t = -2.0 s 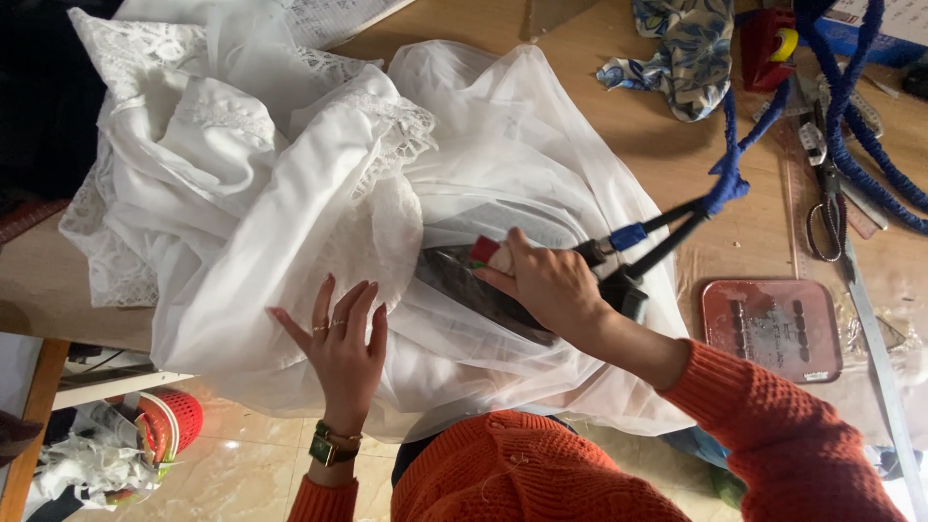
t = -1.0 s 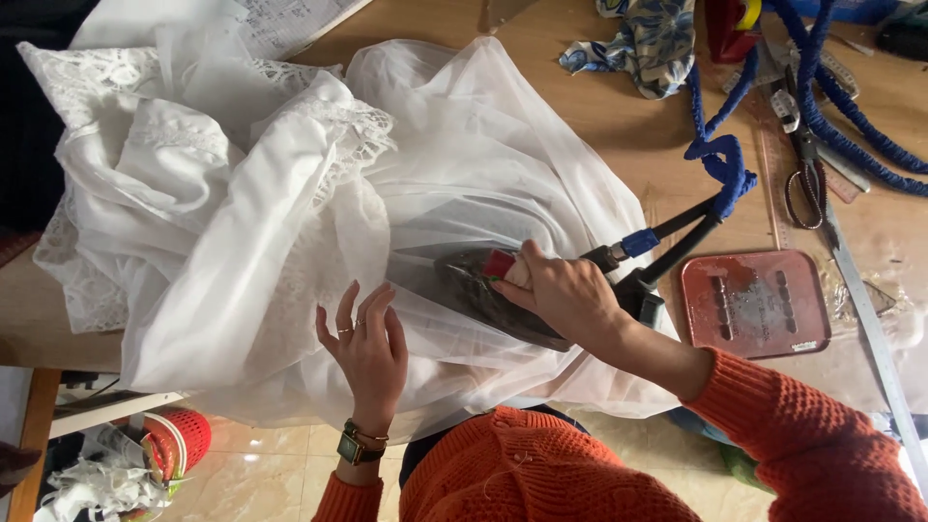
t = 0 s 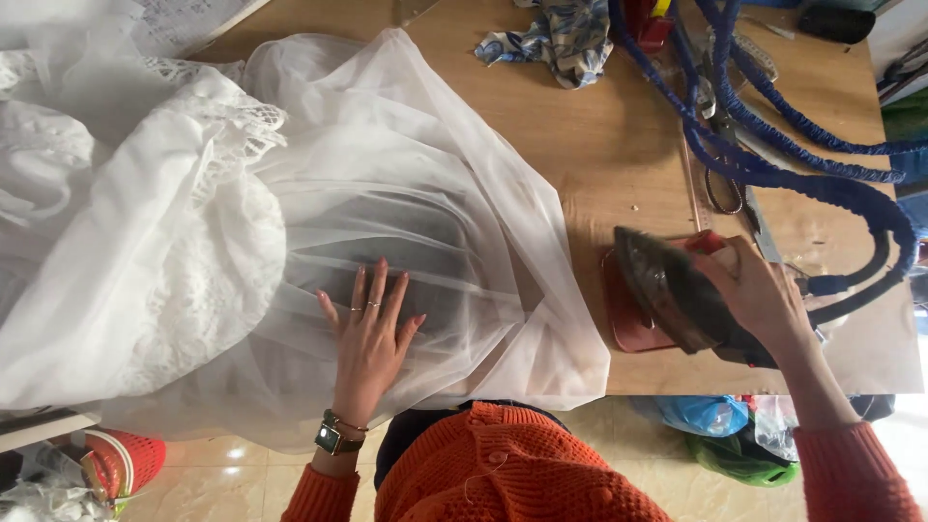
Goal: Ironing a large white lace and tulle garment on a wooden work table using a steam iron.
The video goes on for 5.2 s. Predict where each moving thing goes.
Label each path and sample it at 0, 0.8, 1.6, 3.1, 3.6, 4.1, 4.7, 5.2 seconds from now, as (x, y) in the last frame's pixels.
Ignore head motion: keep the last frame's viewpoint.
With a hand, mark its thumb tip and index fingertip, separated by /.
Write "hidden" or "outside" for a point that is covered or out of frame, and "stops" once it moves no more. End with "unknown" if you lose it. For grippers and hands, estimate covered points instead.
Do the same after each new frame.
black steam iron with red handle: (703, 300) (704, 286) (704, 286) (704, 286) (704, 286) (704, 286) (438, 260) (437, 270)
white lace and tulle garment: (276, 232) (278, 230) (265, 224) (258, 237) (262, 251) stops
left hand: (424, 320)/(407, 272) (413, 279)/(410, 245) (388, 307)/(376, 267) (356, 291)/(332, 241) (406, 319)/(391, 278) (430, 355)/(424, 326) (438, 378)/(433, 346) (426, 389)/(429, 364)
right hand: (695, 258)/(716, 254) (500, 294)/(486, 265) (473, 279)/(472, 234) (472, 289)/(466, 243) (610, 255)/(629, 231) (705, 245)/(708, 219) (396, 252)/(401, 225) (382, 269)/(403, 240)

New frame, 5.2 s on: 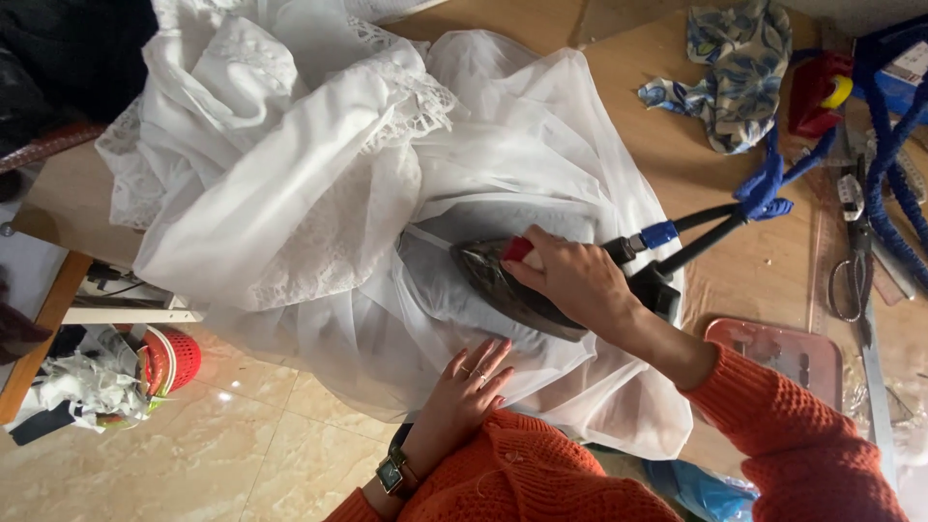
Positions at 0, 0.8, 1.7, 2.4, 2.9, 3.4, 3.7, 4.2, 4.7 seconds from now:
black steam iron with red handle: (558, 283) (522, 265) (645, 354) (809, 380) (787, 371) stops
white lace and tulle garment: (392, 225) (392, 225) (392, 225) (392, 225) (392, 225) (373, 202) (397, 214) (309, 224) (296, 214)
left hand: (498, 391)/(510, 368) (499, 393)/(515, 379) (490, 358)/(495, 346) (558, 382)/(562, 338) (563, 282)/(569, 244) (526, 137)/(522, 102) (483, 50)/(482, 29) (120, 109)/(118, 109) (218, 199)/(225, 200)
right hand: (508, 266)/(532, 245) (447, 250)/(485, 227) (601, 348)/(612, 324) (813, 333)/(816, 334) (801, 455)/(882, 418) (729, 393)/(801, 377) (639, 304)/(680, 279) (314, 493)/(284, 463) (469, 236)/(486, 182)

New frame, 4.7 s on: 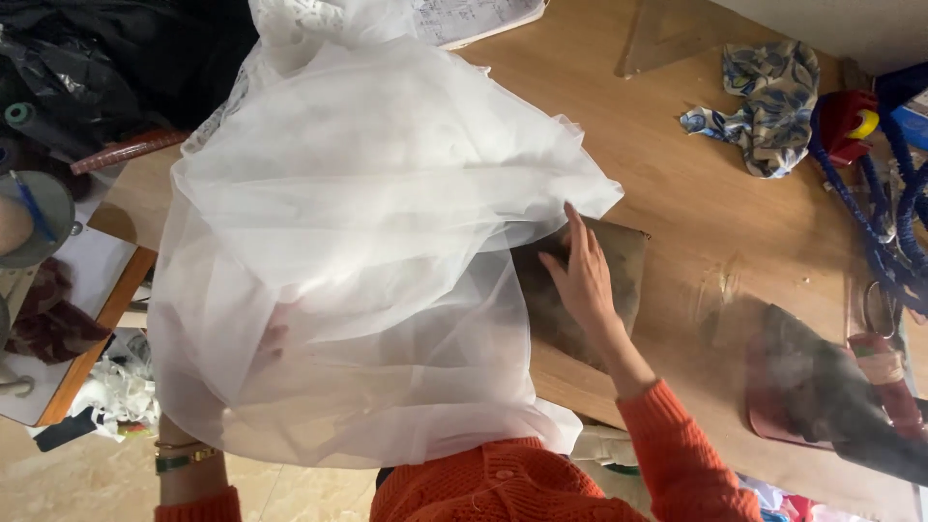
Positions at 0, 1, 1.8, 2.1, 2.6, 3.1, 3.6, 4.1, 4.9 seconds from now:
white lace and tulle garment: (370, 232) (427, 193) (548, 211) (543, 186) (489, 89) (510, 54) (434, 150) (488, 85) (447, 215)
left hand: (326, 217)/(327, 217) (541, 277)/(517, 256) (549, 65)/(572, 45) (513, 129)/(504, 69) outside outside (274, 207)/(268, 178) (398, 165)/(400, 144) (277, 357)/(278, 342)
right hand: (544, 259)/(566, 208) (600, 285)/(586, 251) outside unknown

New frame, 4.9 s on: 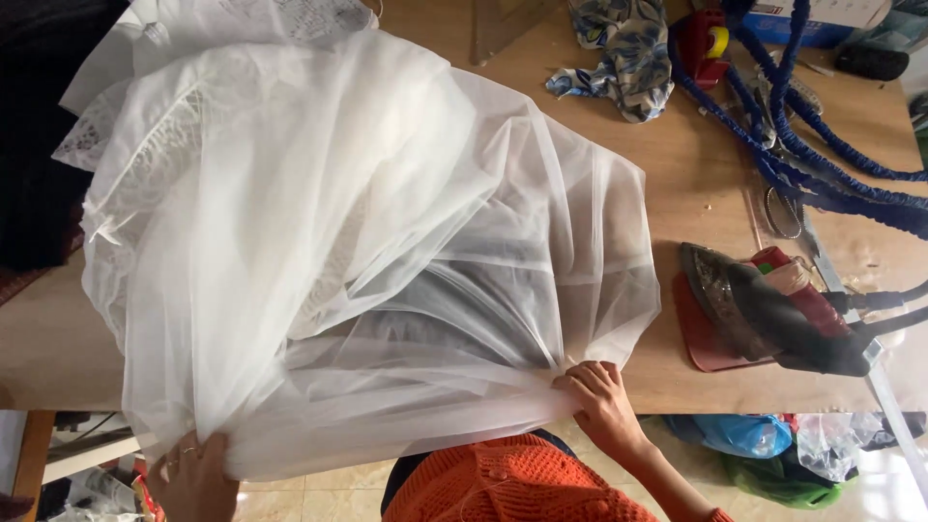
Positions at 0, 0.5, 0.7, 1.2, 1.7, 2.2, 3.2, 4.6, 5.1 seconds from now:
white lace and tulle garment: (355, 254) (350, 258) (353, 254) (355, 262) (355, 260) (352, 254) (350, 253) (363, 257) (387, 259)
left hand: (225, 460)/(221, 445) (468, 296)/(457, 270) (449, 332)/(418, 277) (473, 334)/(465, 305) (435, 296)/(427, 263) (417, 271)/(403, 242) (476, 334)/(458, 290) (477, 314)/(465, 274) (540, 375)/(535, 336)
right hand: (591, 406)/(558, 384) (512, 304)/(516, 273) (514, 315)/(524, 274) (532, 310)/(520, 284) (529, 321)/(542, 282) (531, 426)/(564, 373) (520, 319)/(514, 290) (566, 305)/(567, 266) (745, 301)/(777, 264)

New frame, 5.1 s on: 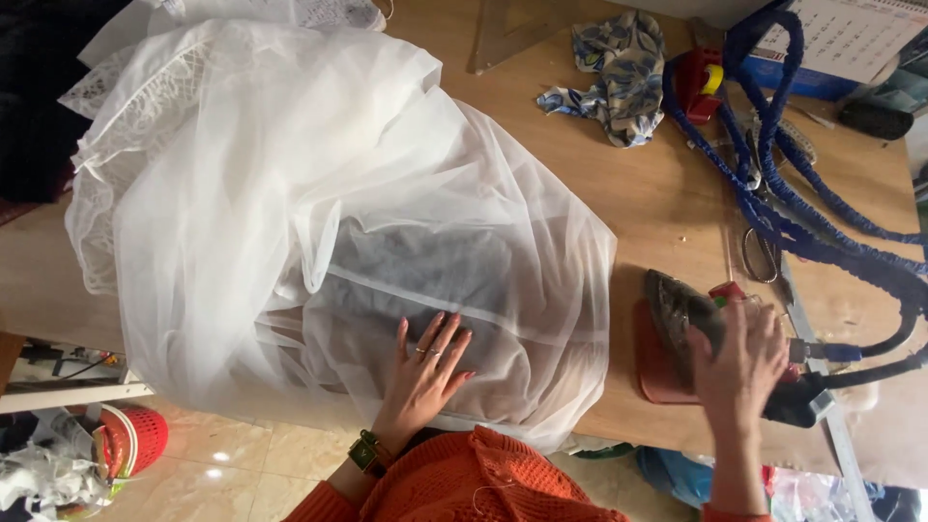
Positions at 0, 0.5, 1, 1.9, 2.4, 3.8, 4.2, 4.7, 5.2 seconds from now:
black steam iron with red handle: (721, 348) (721, 348) (721, 348) (729, 347) (681, 371) (463, 310) (569, 368) (738, 349) (728, 349)
white lace and tulle garment: (334, 225) (334, 225) (346, 252) (345, 246) (318, 235) (322, 225) stops
left hand: (473, 373)/(471, 332) (484, 371)/(474, 332) (460, 349)/(458, 323) (433, 311)/(424, 281) (386, 277)/(382, 258) (336, 256)/(337, 230) (394, 281)/(391, 251) (426, 312)/(424, 265) (372, 291)/(354, 252)
right hand: (688, 330)/(724, 297) (680, 304)/(707, 271) (480, 340)/(476, 292) (716, 323)/(750, 280) (665, 338)/(677, 306) (428, 297)/(469, 283) (553, 339)/(586, 326) (737, 302)/(758, 325) (758, 427)/(821, 380)

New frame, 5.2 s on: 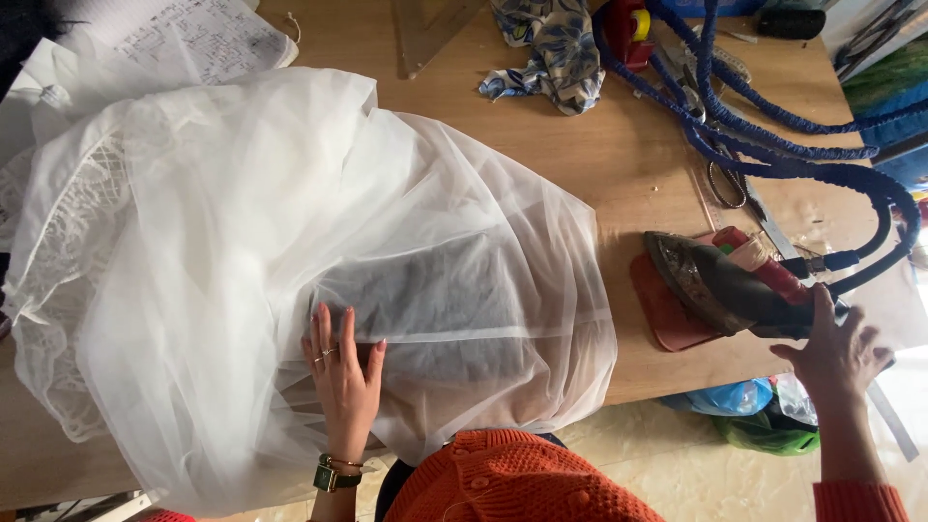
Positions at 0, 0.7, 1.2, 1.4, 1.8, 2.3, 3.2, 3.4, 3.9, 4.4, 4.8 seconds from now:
white lace and tulle garment: (297, 283) (309, 277) (305, 278) (298, 275) (307, 279) (318, 277) (309, 278) (313, 275) (304, 280) stops
left hand: (382, 342)/(351, 308) (316, 336)/(302, 319) (349, 356)/(325, 316) (348, 357)/(323, 319) (433, 365)/(411, 320) (403, 327)/(399, 308) (406, 343)/(382, 306) (409, 354)/(380, 313) (405, 356)/(377, 315) (466, 395)/(464, 349) (472, 368)/(467, 336)
right hand: (770, 346)/(814, 288) (699, 282)/(711, 265) (448, 375)/(448, 331) (476, 347)/(481, 308) (508, 229)/(520, 235) (527, 230)/(552, 201) (470, 306)/(460, 279) (440, 264)/(431, 241) (533, 339)/(537, 300) (486, 373)/(481, 331) (497, 390)/(510, 356)

